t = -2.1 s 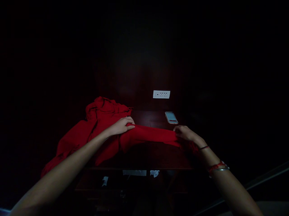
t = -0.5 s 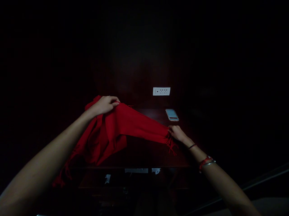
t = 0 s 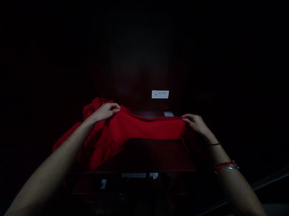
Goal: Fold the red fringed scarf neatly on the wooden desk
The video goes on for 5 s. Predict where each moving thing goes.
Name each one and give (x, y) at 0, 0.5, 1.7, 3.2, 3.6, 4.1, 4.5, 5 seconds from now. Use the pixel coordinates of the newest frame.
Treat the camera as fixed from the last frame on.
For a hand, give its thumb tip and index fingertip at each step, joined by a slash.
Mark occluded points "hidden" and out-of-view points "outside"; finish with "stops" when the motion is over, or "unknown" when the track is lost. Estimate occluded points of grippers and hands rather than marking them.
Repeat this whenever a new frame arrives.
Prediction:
red fringed scarf: (120, 127) (121, 130) (118, 131) (118, 132) (119, 132) (115, 132) (121, 124) (130, 132)
left hand: (120, 109)/(119, 110) (116, 116)/(117, 117) (107, 123)/(106, 122) (107, 124)/(107, 124) (108, 123)/(108, 123) (106, 121)/(107, 123) (118, 115)/(118, 115) (134, 122)/(136, 118)
right hand: (184, 118)/(181, 118) (173, 137)/(171, 136) (168, 127)/(166, 128) (165, 134)/(165, 133) (163, 130)/(161, 127) (150, 130)/(149, 128) (167, 102)/(167, 103) (190, 97)/(189, 98)

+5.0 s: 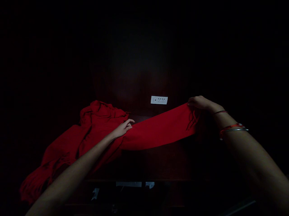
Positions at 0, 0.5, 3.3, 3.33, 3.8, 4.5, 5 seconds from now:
red fringed scarf: (127, 137) (123, 137) (116, 120) (115, 116) (120, 136) (118, 142) (117, 140)
left hand: (132, 127)/(135, 123) (120, 129)/(121, 129) (102, 108)/(105, 107) (102, 105)/(105, 105) (102, 136)/(109, 138) (146, 144)/(146, 138) (147, 150)/(147, 146)
right hand: (188, 104)/(188, 105) (185, 116)/(184, 116) (185, 109)/(184, 110) (185, 109)/(184, 110) (194, 139)/(190, 137) (161, 142)/(159, 138) (158, 149)/(156, 148)

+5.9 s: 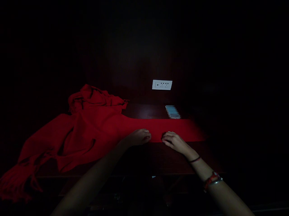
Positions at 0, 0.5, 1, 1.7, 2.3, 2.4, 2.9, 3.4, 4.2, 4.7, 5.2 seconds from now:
left hand: (150, 138)/(149, 141) (149, 139)/(150, 141) (150, 138)/(150, 140) (154, 137)/(154, 138) (153, 136)/(152, 127) (152, 134)/(150, 125) (144, 128)/(140, 122) (144, 128)/(140, 121) unknown
right hand: (163, 142)/(162, 143) (163, 142)/(162, 141) (162, 140)/(161, 141) (165, 137)/(162, 137) (175, 133)/(176, 127) (174, 131)/(175, 124) (169, 127)/(168, 122) (155, 133)/(154, 125) (154, 133)/(154, 125) (158, 129)/(158, 122) (169, 131)/(170, 125)

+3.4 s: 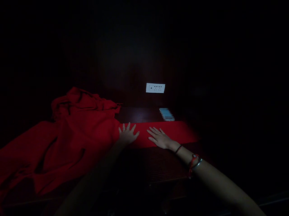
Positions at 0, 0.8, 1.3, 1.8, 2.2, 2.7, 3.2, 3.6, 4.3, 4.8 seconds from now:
right hand: (151, 137)/(149, 129) (150, 137)/(149, 129) (154, 133)/(153, 126) (165, 134)/(165, 128) (151, 138)/(150, 130) unknown

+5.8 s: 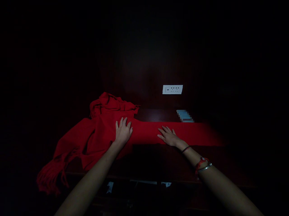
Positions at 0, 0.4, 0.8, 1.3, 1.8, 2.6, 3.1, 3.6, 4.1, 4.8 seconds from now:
left hand: (132, 128)/(131, 123) (132, 127)/(130, 121) (129, 126)/(127, 119) (112, 120)/(110, 116) (127, 123)/(129, 116) (96, 135)/(103, 121) (126, 137)/(128, 125) (127, 134)/(129, 125) (124, 129)/(124, 127) (117, 126)/(115, 124)

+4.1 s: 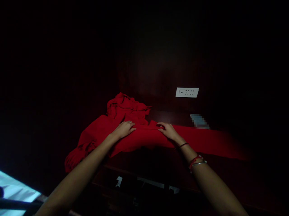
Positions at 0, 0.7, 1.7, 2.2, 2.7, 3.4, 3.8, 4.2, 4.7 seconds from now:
red fringed scarf: (143, 136) (143, 130) (143, 132) (143, 132) (140, 134) (140, 124) (140, 137) (144, 136) (146, 133)
left hand: (136, 128)/(136, 126) (130, 125)/(128, 122) (128, 124)/(130, 121) (124, 134)/(130, 119) (123, 126)/(126, 118) (94, 106)/(97, 101) (110, 133)/(113, 128) (135, 128)/(137, 127) (139, 125)/(138, 118)
right hand: (159, 129)/(156, 125) (157, 116)/(156, 118) (165, 121)/(165, 119) (170, 119)/(166, 118) (144, 134)/(144, 129) (164, 115)/(161, 112) (154, 130)/(151, 127) (171, 127)/(165, 119) (165, 127)/(164, 121)

